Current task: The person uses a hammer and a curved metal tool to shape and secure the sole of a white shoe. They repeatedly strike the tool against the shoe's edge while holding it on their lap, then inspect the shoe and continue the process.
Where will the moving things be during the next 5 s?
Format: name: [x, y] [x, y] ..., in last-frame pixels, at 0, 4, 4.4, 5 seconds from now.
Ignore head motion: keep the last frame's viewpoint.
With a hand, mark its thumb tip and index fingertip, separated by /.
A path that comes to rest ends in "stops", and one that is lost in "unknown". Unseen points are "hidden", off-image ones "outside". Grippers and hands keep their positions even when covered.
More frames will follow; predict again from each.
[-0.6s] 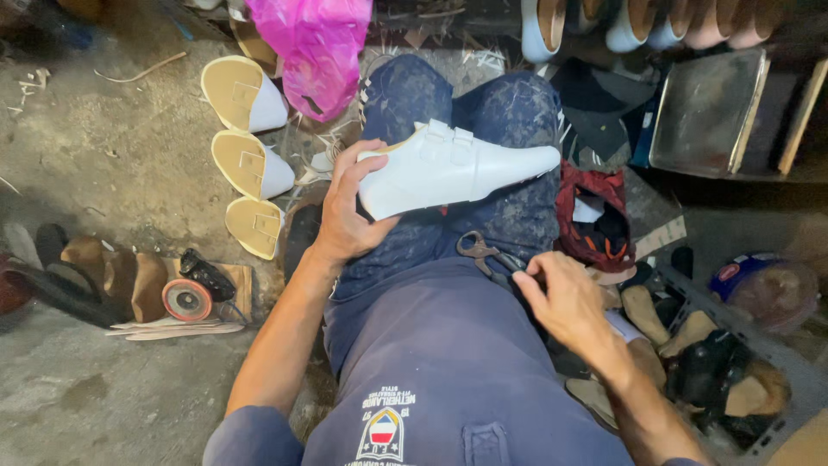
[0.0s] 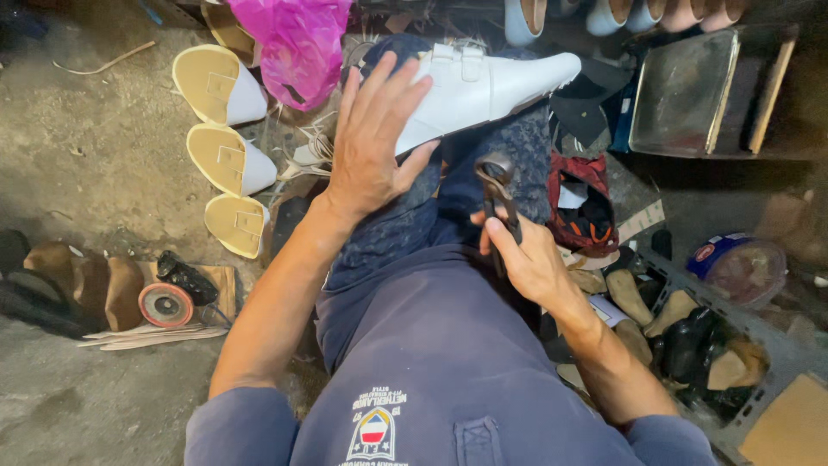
white strap shoe: [472, 93] hidden hidden [500, 76]
metal pincers: [499, 210] [507, 157] [522, 116] [519, 146]
right hand: [494, 221]/[487, 252] [498, 189]/[522, 138] [526, 165]/[558, 130] [513, 174]/[515, 138]

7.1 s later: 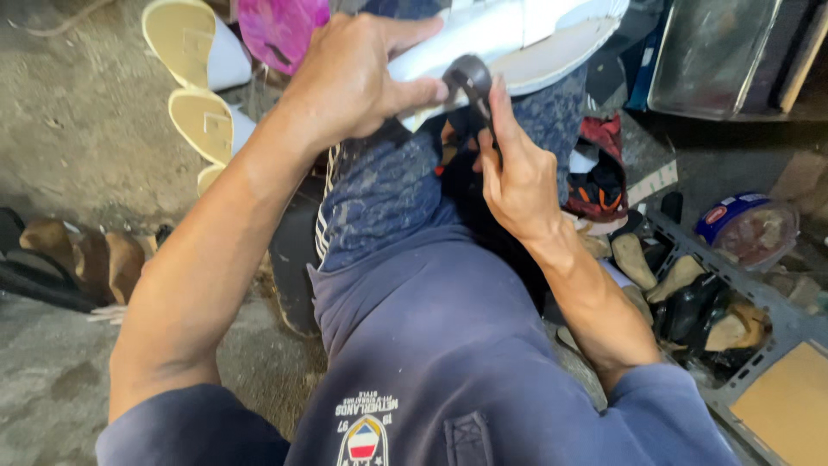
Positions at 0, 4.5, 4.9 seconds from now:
metal pincers: [481, 104] [556, 114] [558, 106]
right hand: [490, 136]/[508, 88] [561, 144]/[555, 129] [678, 97]/[662, 105]

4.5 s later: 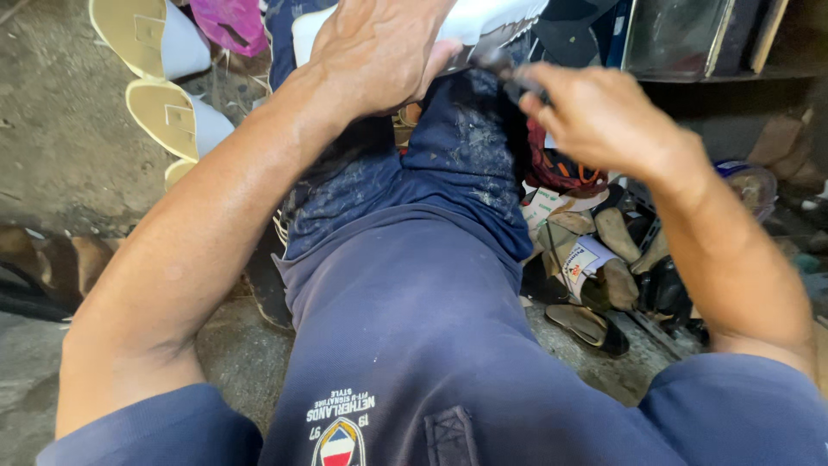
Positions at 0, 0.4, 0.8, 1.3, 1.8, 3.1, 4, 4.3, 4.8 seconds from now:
white strap shoe: hidden hidden [467, 16] [462, 33] [446, 24] [468, 21] [436, 43] [423, 34] [423, 32]
metal pincers: [520, 78] [518, 72] [515, 67] [507, 117] [511, 82] [511, 86] [485, 214] stops
cobbler's hammer: hidden hidden hidden hidden hidden hidden hidden outside [627, 23]
right hand: [526, 108]/[521, 93] [640, 46]/[626, 59] [542, 86]/[540, 88] [514, 117]/[523, 118] [523, 108]/[512, 92] [525, 94]/[532, 91] outside outside [553, 37]/[569, 23]

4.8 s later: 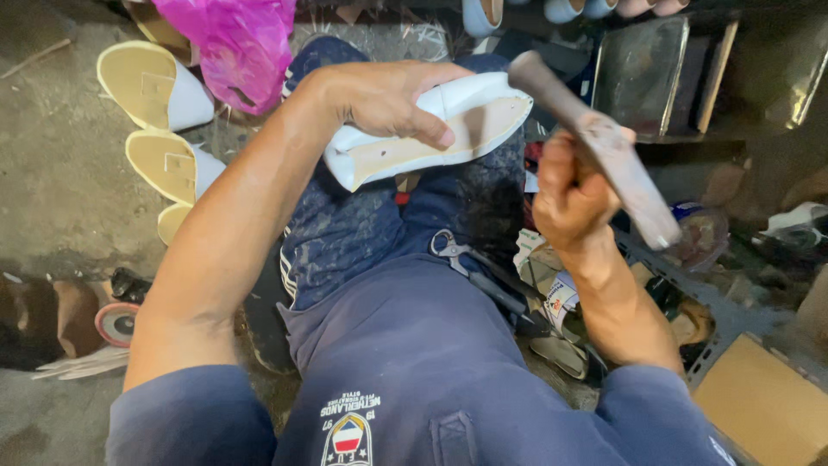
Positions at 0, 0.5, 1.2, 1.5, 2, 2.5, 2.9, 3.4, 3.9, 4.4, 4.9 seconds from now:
white strap shoe: [430, 132] [426, 130] [431, 135] [430, 138] [436, 131] [439, 131] [422, 159] [427, 186] [427, 159] stops
cobbler's hammer: [598, 142] [585, 133] [587, 133] [493, 158] [471, 164] [449, 164] [549, 193] [563, 237] [445, 268] [581, 197] [522, 138]
left hand: [442, 151]/[476, 103] [443, 149]/[477, 95] [461, 114]/[475, 95] [450, 89]/[478, 86] [453, 84]/[461, 100] [450, 83]/[473, 89] [406, 103]/[397, 83] [409, 233]/[381, 188] [386, 228]/[362, 167] [448, 202]/[433, 169] [455, 202]/[441, 172]
right hand: [541, 150]/[552, 136] [548, 141]/[540, 151] [549, 141]/[547, 136] [475, 171]/[483, 149] [443, 181]/[453, 163] [426, 180]/[439, 174] [513, 199]/[520, 184] [529, 246]/[525, 238] [435, 268]/[431, 250] [548, 207]/[557, 184] [511, 145]/[509, 125]

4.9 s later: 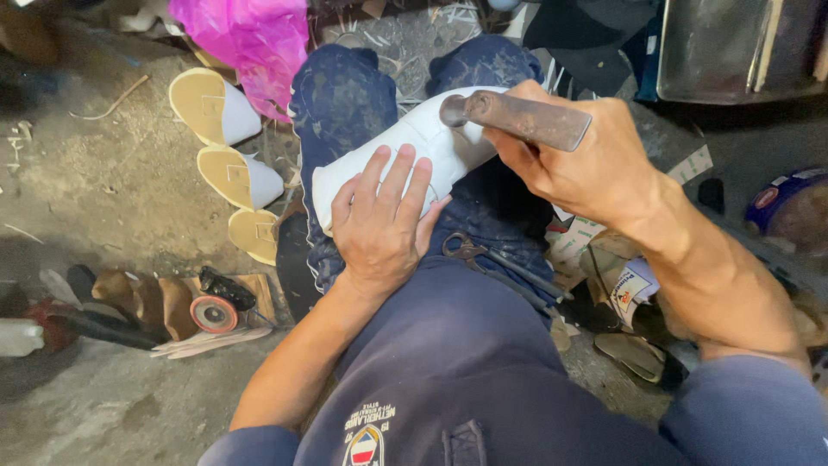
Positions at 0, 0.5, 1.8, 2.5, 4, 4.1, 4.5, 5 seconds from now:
white strap shoe: [414, 153] [425, 148] [433, 143] [429, 135] [432, 135] [426, 132] [437, 115] [441, 121]
cobbler's hammer: [507, 116] [545, 137] [574, 149] [559, 156] hidden hidden hidden hidden
left hand: [448, 191]/[426, 161] [450, 189]/[425, 151] [456, 178]/[427, 135] [453, 176]/[423, 131] [459, 174]/[421, 132] [456, 168]/[420, 128] [461, 163]/[427, 122] [461, 161]/[429, 123]
right hand: [495, 125]/[492, 103] [518, 156]/[535, 131] [544, 162]/[561, 142] [526, 172]/[528, 156] unknown

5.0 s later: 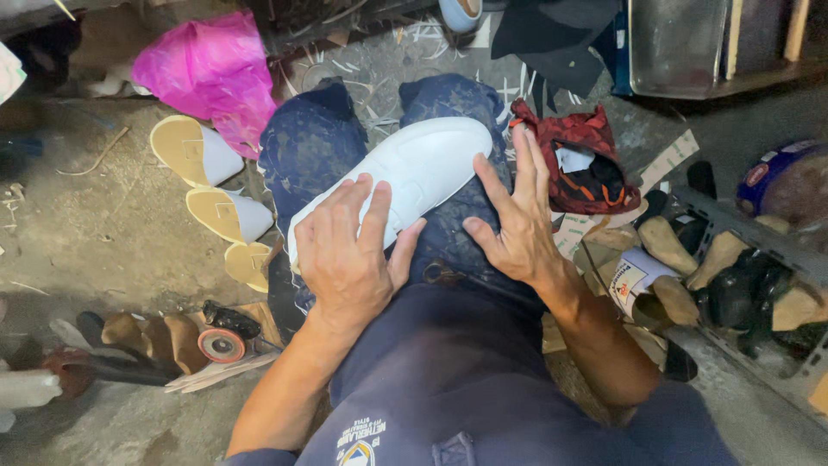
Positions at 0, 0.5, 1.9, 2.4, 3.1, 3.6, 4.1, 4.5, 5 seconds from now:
white strap shoe: [395, 181] [397, 183] [374, 173] [381, 174] [395, 194] [411, 226] [402, 213] [407, 186] [418, 194]
metal pincers: [468, 283] [468, 283] [524, 224] [522, 228] [519, 245] [499, 204] [490, 202] [499, 176] [496, 197]
left hand: [419, 217]/[383, 185] [423, 217]/[383, 185] [310, 161]/[378, 131] [324, 163]/[392, 132] [374, 187]/[381, 158] [427, 214]/[394, 158] [403, 191]/[391, 147] [405, 196]/[401, 144] [420, 201]/[408, 154]
right hand: [466, 212]/[474, 151] [460, 235]/[465, 159] [517, 223]/[501, 228] [514, 227]/[497, 236] [507, 253]/[494, 253] [513, 223]/[499, 180] [503, 229]/[481, 219] [517, 193]/[505, 195] [559, 201]/[513, 163]

